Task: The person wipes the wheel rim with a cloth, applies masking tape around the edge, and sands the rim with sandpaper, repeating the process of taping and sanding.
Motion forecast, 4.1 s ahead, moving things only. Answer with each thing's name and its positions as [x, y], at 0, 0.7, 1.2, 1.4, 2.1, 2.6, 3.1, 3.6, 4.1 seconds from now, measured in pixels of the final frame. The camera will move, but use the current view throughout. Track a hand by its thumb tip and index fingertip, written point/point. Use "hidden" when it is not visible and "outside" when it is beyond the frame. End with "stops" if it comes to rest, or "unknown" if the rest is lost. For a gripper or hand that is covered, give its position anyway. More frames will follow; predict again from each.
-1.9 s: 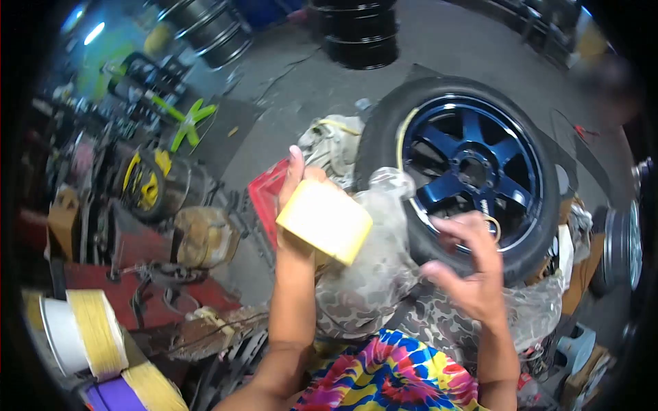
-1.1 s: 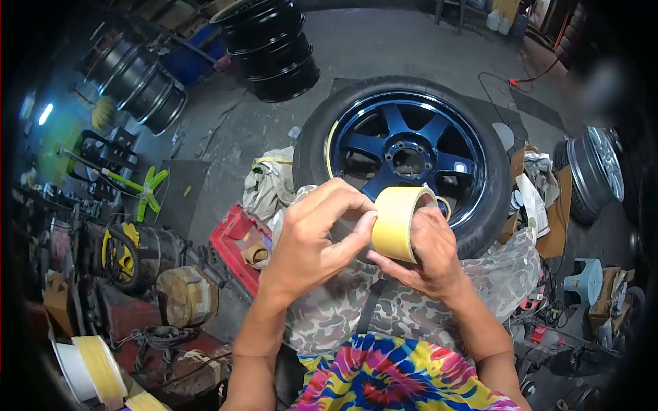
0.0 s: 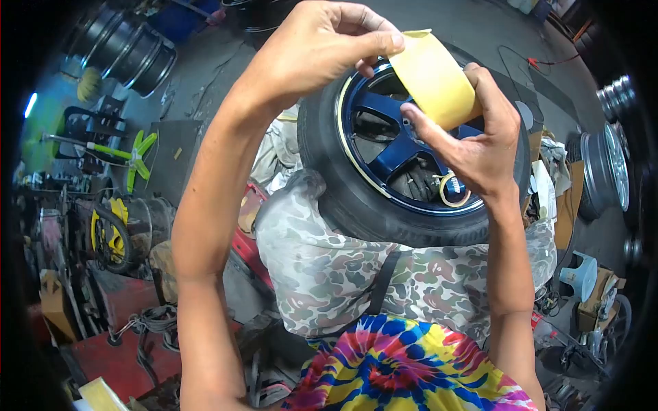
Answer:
wide yellow masking tape roll: [436, 80] [369, 198] [348, 170] [346, 171] [336, 169] [337, 172] [346, 169] [371, 178] [383, 175]
strip of yellow masking tape: hidden [356, 128] [353, 113] [352, 114] [350, 111] [351, 113] [352, 118] [353, 128] [356, 133]
left hand: [399, 38]/[398, 46] [340, 82]/[336, 81] [361, 79]/[359, 76] [360, 80]/[360, 75] [356, 83]/[356, 79] [352, 92]/[355, 83] [349, 100]/[360, 88] [347, 109]/[361, 93] [347, 119]/[361, 100]
right hand: [410, 109]/[448, 88] [366, 187]/[371, 165] [342, 144]/[349, 128] [337, 144]/[346, 130] [328, 142]/[340, 131] [330, 144]/[343, 135] [342, 140]/[350, 137] [347, 157]/[359, 153] [360, 162]/[371, 156]

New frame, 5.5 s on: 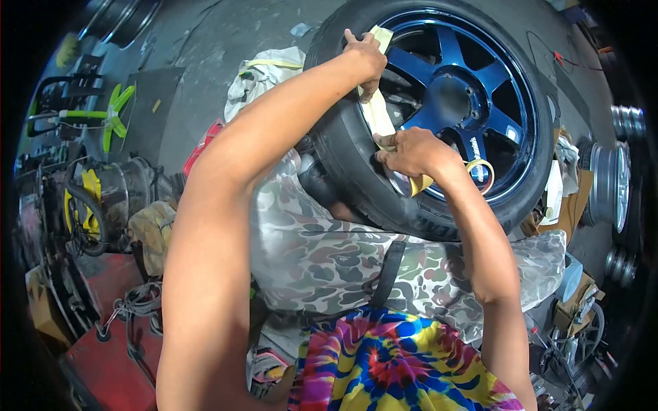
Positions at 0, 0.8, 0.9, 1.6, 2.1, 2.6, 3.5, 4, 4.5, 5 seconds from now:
wide yellow masking tape roll: [408, 178] [420, 184] [421, 182] [436, 186] [451, 195] [451, 189] [492, 141] [462, 125] [481, 134] [476, 141]
strip of yellow masking tape: [374, 106] [377, 118] [378, 120] [386, 131] [388, 136] [375, 115] [362, 106] [368, 104] stops
left hand: [362, 99]/[368, 63] [364, 111]/[370, 73] [368, 114]/[375, 77] [380, 139]/[390, 120] [389, 153]/[387, 138] [410, 169]/[412, 153] [372, 86]/[372, 86] [373, 56]/[374, 58] [234, 171]/[230, 173] [274, 192]/[264, 188]
right hand: [380, 155]/[380, 141] [396, 167]/[391, 151] [395, 169]/[390, 155] [413, 182]/[410, 163] [431, 195]/[424, 176] [428, 199]/[442, 186] [489, 147]/[498, 142] [461, 137]/[470, 121] [465, 109]/[467, 101] [435, 131]/[439, 128]

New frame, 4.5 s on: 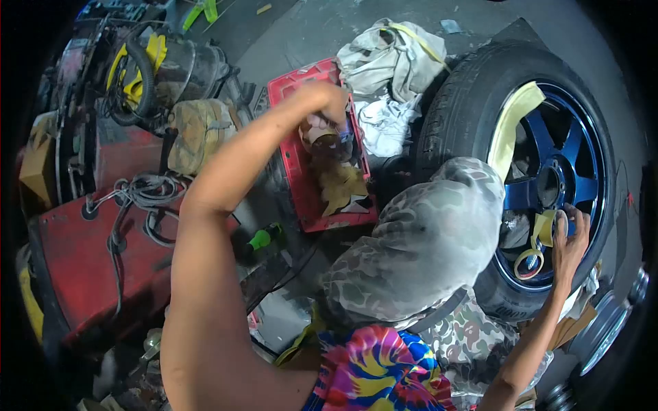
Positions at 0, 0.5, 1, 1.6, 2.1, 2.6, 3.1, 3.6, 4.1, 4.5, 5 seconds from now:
yellow-backed dark sandpaper piece: [339, 183] [340, 182] [368, 109] [541, 138] [524, 174] [541, 176] [521, 183] [511, 171] [505, 164] [503, 171] [509, 160]
left hand: [336, 120]/[328, 119] [352, 158]/[343, 148] [341, 117]/[332, 114] [480, 111]/[510, 97] [496, 181]/[501, 180] [528, 136]/[534, 136] [537, 117]/[538, 113] [431, 71]/[421, 71] [419, 99]/[413, 98] stops
right hand: [564, 211]/[567, 204] [536, 211]/[539, 211] [491, 172]/[488, 161] [522, 165]/[531, 159] [481, 181]/[508, 174] [518, 188]/[521, 174] [506, 195]/[515, 178] [488, 185]/[495, 163] [492, 187]/[496, 157] [483, 192]/[491, 165] [499, 171]/[496, 159]

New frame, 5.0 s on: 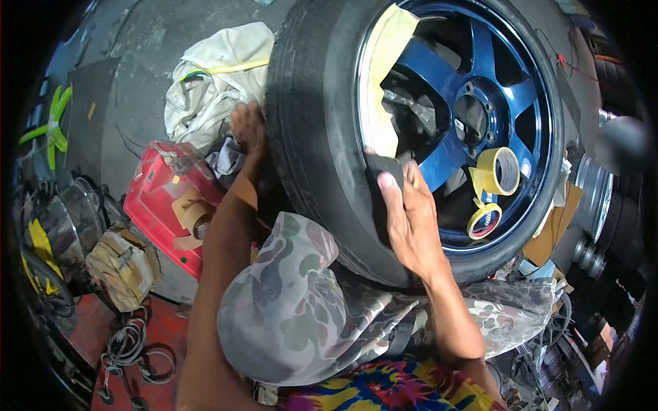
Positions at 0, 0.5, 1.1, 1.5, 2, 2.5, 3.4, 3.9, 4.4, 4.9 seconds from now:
yellow-backed dark sandpaper piece: [385, 171] [387, 179] [394, 195] [378, 158] [374, 105] [383, 165] [372, 60] [373, 55] stops
right hand: [382, 176]/[374, 153] [385, 188]/[378, 162] [391, 202]/[384, 176] [375, 166]/[370, 142] [369, 114]/[367, 107] [380, 173]/[374, 149] [366, 74]/[370, 60] [367, 67]/[375, 48] [373, 60]/[373, 33] [376, 56]/[371, 31]

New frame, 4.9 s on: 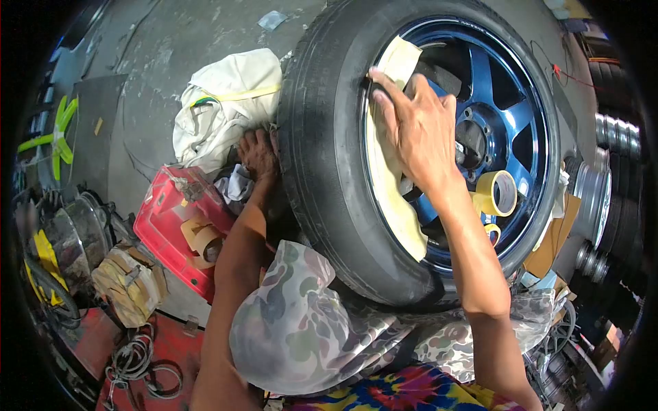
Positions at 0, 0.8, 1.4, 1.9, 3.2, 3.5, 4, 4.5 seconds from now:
yellow-backed dark sandpaper piece: [380, 87] [377, 87] [379, 104] [385, 84] [388, 182] [390, 172] [393, 203] [394, 220]
right hand: [381, 93]/[376, 67] [374, 94]/[379, 75] [377, 110]/[376, 105] [395, 94]/[373, 69] [405, 196]/[399, 183] [381, 189]/[389, 173] [380, 203]/[392, 203] [380, 212]/[389, 210]

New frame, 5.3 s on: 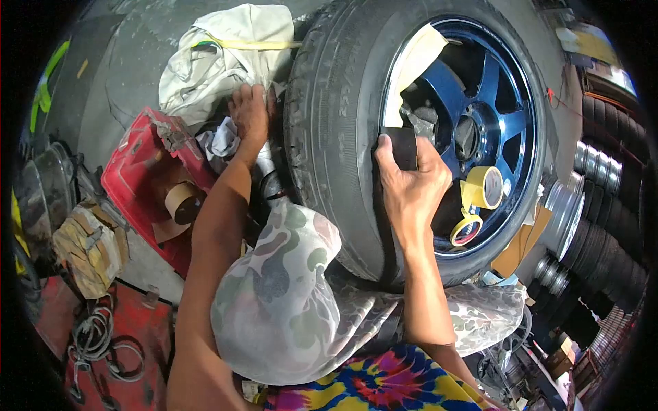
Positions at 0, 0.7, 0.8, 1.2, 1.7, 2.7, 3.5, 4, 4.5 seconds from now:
yellow-backed dark sandpaper piece: [401, 147] [408, 99] [405, 117] [413, 86] [426, 68] [418, 72] [414, 106] [415, 93] [409, 143]
right hand: [386, 145]/[398, 150] [391, 97]/[401, 103] [389, 100]/[399, 110] [395, 77]/[406, 84] [443, 71]/[418, 48] [421, 74]/[403, 61] [416, 99]/[395, 86] [417, 97]/[397, 86] [410, 139]/[389, 127]

